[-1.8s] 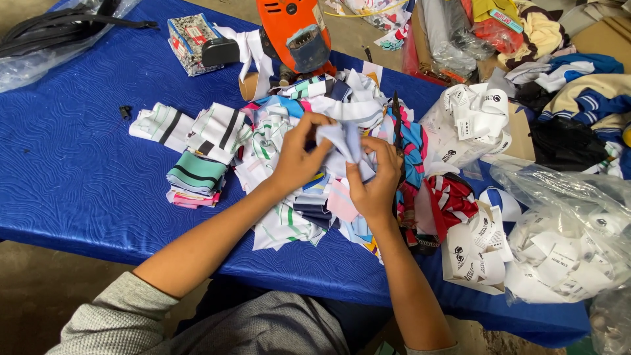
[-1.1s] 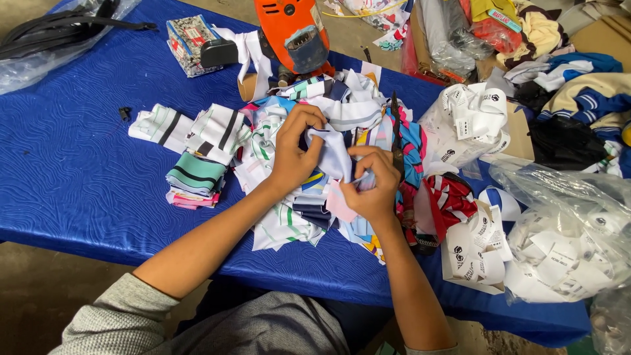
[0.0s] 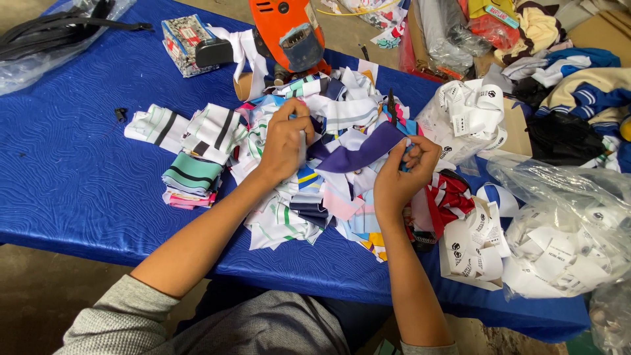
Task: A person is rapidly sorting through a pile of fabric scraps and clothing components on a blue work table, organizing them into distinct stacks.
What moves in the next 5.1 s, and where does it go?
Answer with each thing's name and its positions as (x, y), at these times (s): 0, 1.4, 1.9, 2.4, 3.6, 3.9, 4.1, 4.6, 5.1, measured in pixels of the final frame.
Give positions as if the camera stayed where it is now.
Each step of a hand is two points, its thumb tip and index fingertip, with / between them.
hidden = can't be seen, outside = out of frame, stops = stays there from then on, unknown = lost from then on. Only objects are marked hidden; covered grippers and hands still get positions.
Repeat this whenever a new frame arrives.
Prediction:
purple and white fabric strip: (357, 153) (338, 133) (326, 136) (323, 121) (341, 148) (336, 134) (325, 125) (309, 105) (337, 121)
left hand: (299, 130)/(309, 144) (308, 110)/(316, 128) (309, 110)/(320, 104) (311, 105)/(305, 75) (347, 140)/(359, 126) (335, 124)/(338, 96) (322, 109)/(320, 78) (328, 105)/(331, 73) (343, 142)/(344, 99)
right hand: (406, 144)/(408, 142) (396, 142)/(387, 163) (339, 149)/(337, 166) (334, 153)/(338, 153) (345, 146)/(343, 145) (325, 157)/(323, 160) (328, 159)/(330, 167) (332, 162)/(326, 159) (328, 155)/(326, 146)

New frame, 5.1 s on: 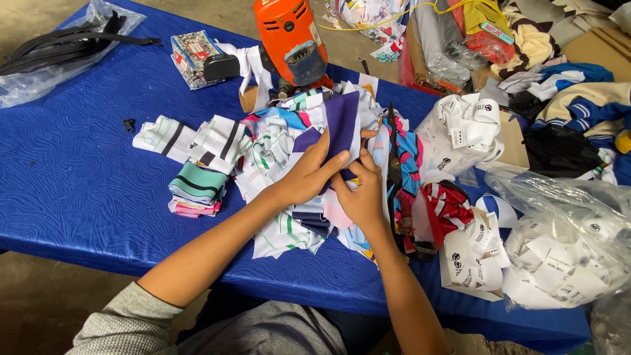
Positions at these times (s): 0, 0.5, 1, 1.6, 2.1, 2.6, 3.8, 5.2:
purple and white fabric strip: (341, 133) (348, 162) (347, 170) (347, 168) (356, 162) (372, 157) (335, 166) (345, 182)
left hand: (347, 154)/(349, 112) (354, 160)/(370, 144) (351, 164)/(366, 157) (347, 157)/(369, 146) (355, 167)/(367, 136) (350, 169)/(350, 175) (351, 143)/(350, 175) (354, 184)/(360, 199)
right hand: (332, 166)/(330, 157) (367, 158)/(364, 147) (369, 155)/(358, 157) (361, 163)/(360, 150) (383, 151)/(379, 148) (420, 155)/(412, 151) (367, 152)/(361, 146) (365, 166)/(364, 181)

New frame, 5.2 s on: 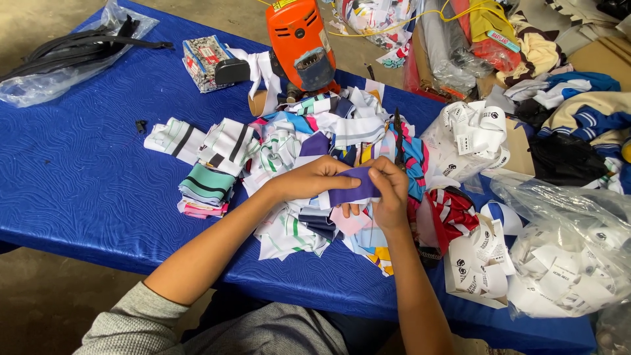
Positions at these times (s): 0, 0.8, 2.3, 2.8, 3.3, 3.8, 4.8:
purple and white fabric strip: (352, 185) (388, 167) (354, 156) (351, 164) (361, 159) (329, 159) (326, 148)
left hand: (362, 187)/(367, 203) (354, 182)/(357, 163) (330, 142)/(340, 156) (338, 169)/(353, 159) (338, 147)/(348, 157) (332, 125)/(334, 150) (332, 125)/(334, 115)
right hand: (372, 170)/(371, 185) (455, 155)/(436, 164) (378, 158)/(375, 155) (373, 158)/(370, 159) (398, 161)/(405, 138) (347, 167)/(346, 161) (353, 161)/(353, 160)

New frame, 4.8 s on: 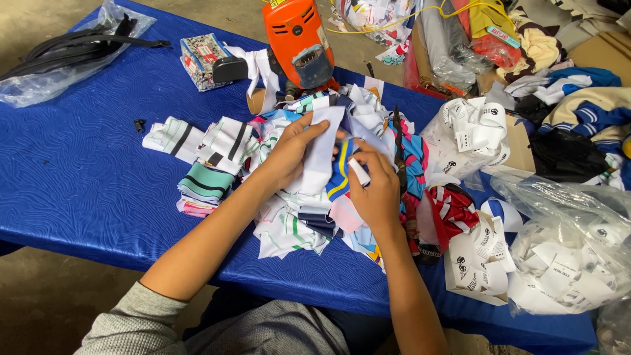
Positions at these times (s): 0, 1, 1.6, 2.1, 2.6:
purple and white fabric strip: (325, 146) (333, 154) (339, 155) (341, 160) (348, 163)
left hand: (330, 123)/(333, 113) (335, 169)/(313, 126) (325, 158)/(310, 131) (329, 154)/(311, 132) (347, 149)/(347, 143)
right hand: (352, 159)/(352, 158) (357, 158)/(361, 152) (325, 183)/(320, 179) (329, 181)/(325, 179) (360, 160)/(359, 154)

